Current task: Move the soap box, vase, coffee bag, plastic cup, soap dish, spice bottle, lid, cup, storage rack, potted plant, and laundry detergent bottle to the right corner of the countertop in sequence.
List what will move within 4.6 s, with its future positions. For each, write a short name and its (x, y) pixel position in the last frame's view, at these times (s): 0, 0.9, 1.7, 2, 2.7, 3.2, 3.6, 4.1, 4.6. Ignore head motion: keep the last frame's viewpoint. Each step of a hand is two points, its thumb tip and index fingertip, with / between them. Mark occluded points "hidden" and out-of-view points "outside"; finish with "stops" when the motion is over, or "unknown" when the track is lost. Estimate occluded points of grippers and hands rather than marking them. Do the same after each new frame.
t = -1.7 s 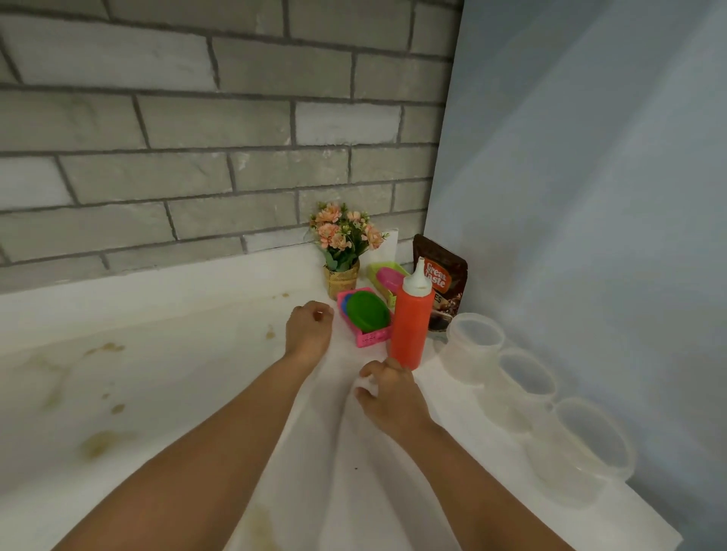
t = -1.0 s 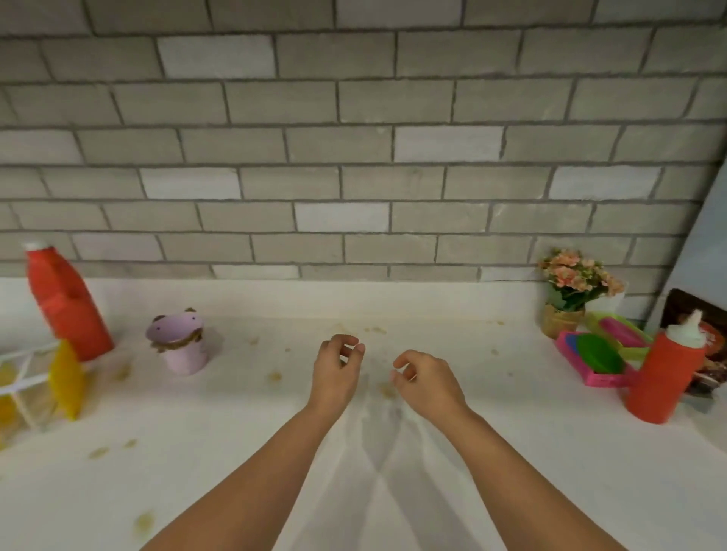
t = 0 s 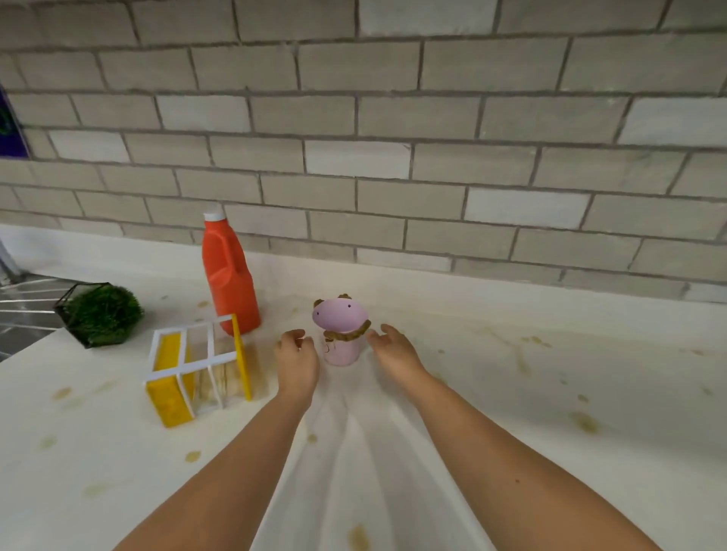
small pink bucket cup with rope handle: (341, 331) (385, 322) outside outside outside outside outside stops
left hand: (304, 341)/(302, 331) (360, 308)/(364, 303) outside outside outside outside outside outside (328, 421)/(337, 416)
right hand: (370, 328)/(382, 323) (405, 318)/(400, 316) outside outside outside outside outside outside (420, 424)/(410, 412)

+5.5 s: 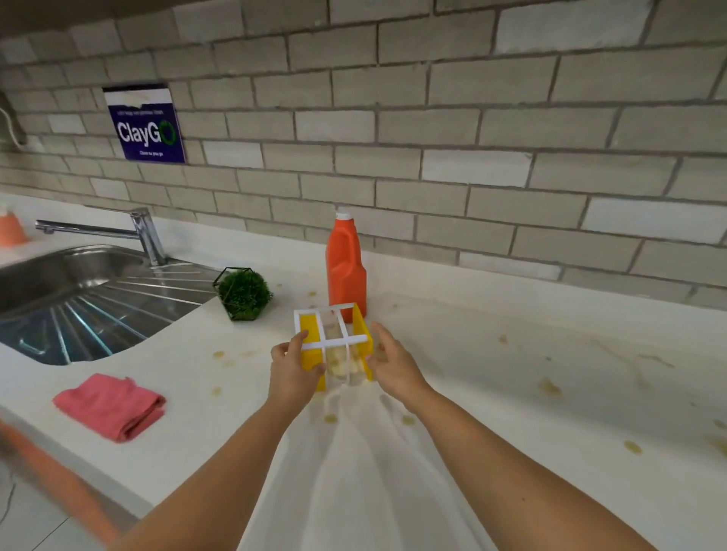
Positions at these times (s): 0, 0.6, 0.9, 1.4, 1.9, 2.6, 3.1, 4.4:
yellow and white mini drawer rack: (334, 345) (363, 330) (459, 342) outside outside hidden hidden hidden
left hand: (321, 364)/(306, 332) (340, 338)/(334, 331) (425, 348)/(422, 340) outside outside unknown
right hand: (367, 353)/(369, 319) (386, 329)/(395, 303) (479, 346)/(530, 323) outside unknown

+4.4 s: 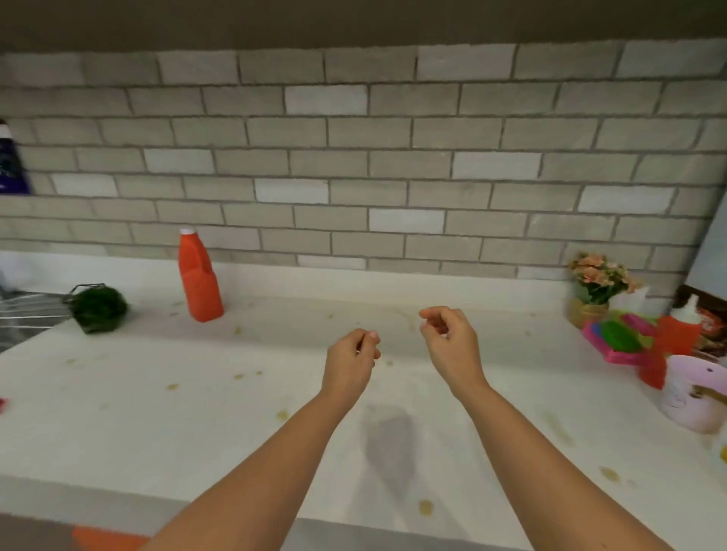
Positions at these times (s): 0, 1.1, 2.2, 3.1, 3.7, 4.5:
green plant in geometric wire pot: (98, 308) (98, 308) (98, 307) (233, 303) (404, 332) (692, 331)
left hand: (371, 329)/(380, 342) (87, 308)/(93, 312) (90, 296)/(74, 290) (224, 282)/(212, 291) (397, 299)/(389, 315) (687, 302)/(672, 288)
right hand: (426, 322)/(419, 313) (132, 314)/(142, 308) (104, 306)/(114, 306) (240, 288)/(259, 294) (417, 307)/(438, 319) outside

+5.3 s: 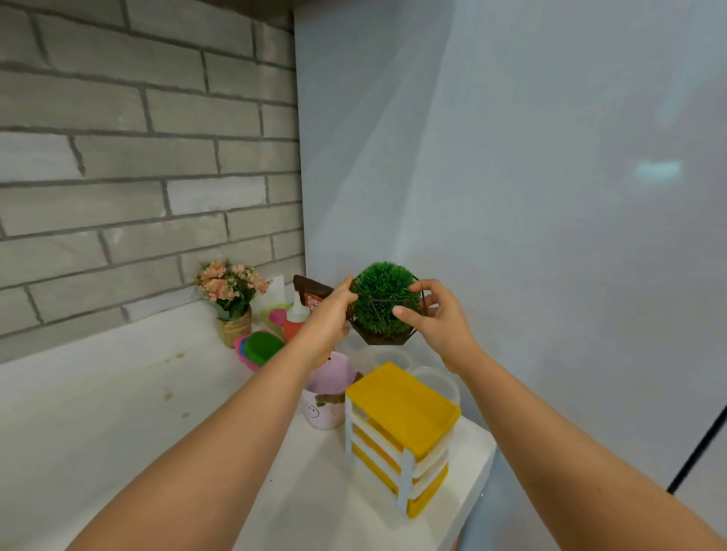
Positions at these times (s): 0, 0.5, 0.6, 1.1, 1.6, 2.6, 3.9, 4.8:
green plant in geometric wire pot: (385, 302) (386, 331) (385, 332) (385, 332) (379, 332) stops
left hand: (354, 298)/(354, 276) (357, 308)/(367, 311) (357, 307)/(367, 313) (353, 299)/(350, 302) (327, 288)/(336, 292) unknown
right hand: (390, 307)/(406, 290) (394, 332)/(404, 321) (394, 331)/(403, 321) (398, 319)/(414, 306) (368, 289)/(372, 284) unknown

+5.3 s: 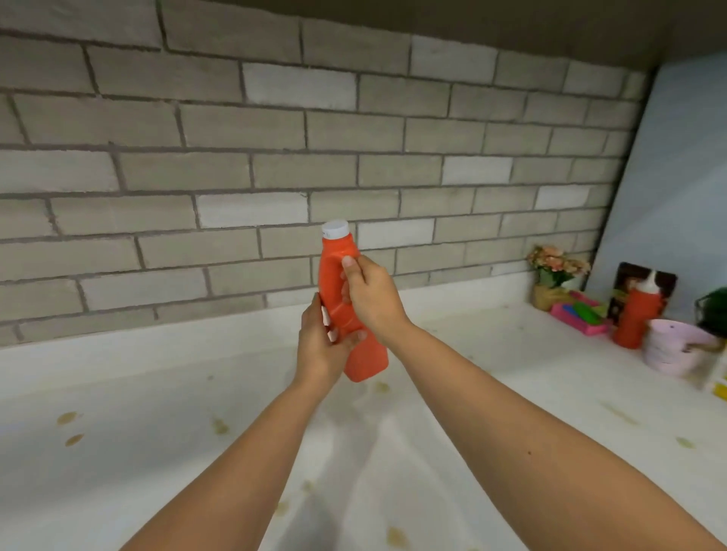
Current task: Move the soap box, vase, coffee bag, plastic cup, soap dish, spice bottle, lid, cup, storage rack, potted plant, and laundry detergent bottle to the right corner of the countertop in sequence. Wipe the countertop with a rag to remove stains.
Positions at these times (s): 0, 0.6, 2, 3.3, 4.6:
orange detergent bottle with white cap: (350, 302) (718, 323) (691, 297) (720, 312) hidden
left hand: (362, 328)/(337, 290) (667, 349)/(609, 297) (665, 328)/(609, 296) (463, 347)/(469, 354) outside
right hand: (347, 252)/(340, 276) (666, 260)/(654, 287) (657, 271)/(658, 286) (480, 318)/(483, 321) outside

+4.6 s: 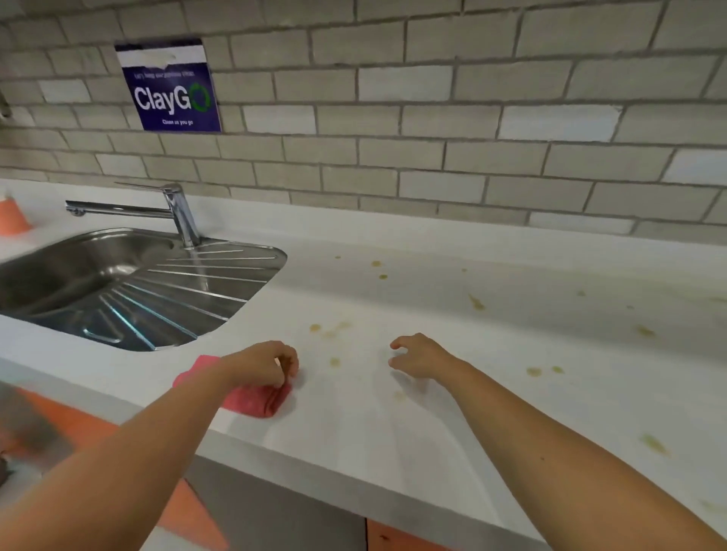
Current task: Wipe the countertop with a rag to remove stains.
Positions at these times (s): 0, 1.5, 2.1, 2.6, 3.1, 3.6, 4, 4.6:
pink rag: (236, 389) (302, 374) (310, 383) (233, 370) (257, 364) (256, 365) (229, 367) (198, 389)
left hand: (277, 386)/(295, 382) (331, 366)/(338, 338) (342, 371)/(342, 343) (259, 352)/(252, 329) (179, 313)/(192, 303) (135, 285)/(162, 285) (135, 280)/(166, 285) (149, 286)/(178, 292)
right hand: (390, 358)/(391, 344) (392, 344)/(393, 340) (396, 341)/(399, 334) (369, 345)/(382, 346) (236, 358)/(266, 331) (236, 349)/(241, 334) (207, 355)/(208, 337) (182, 390)/(173, 372)

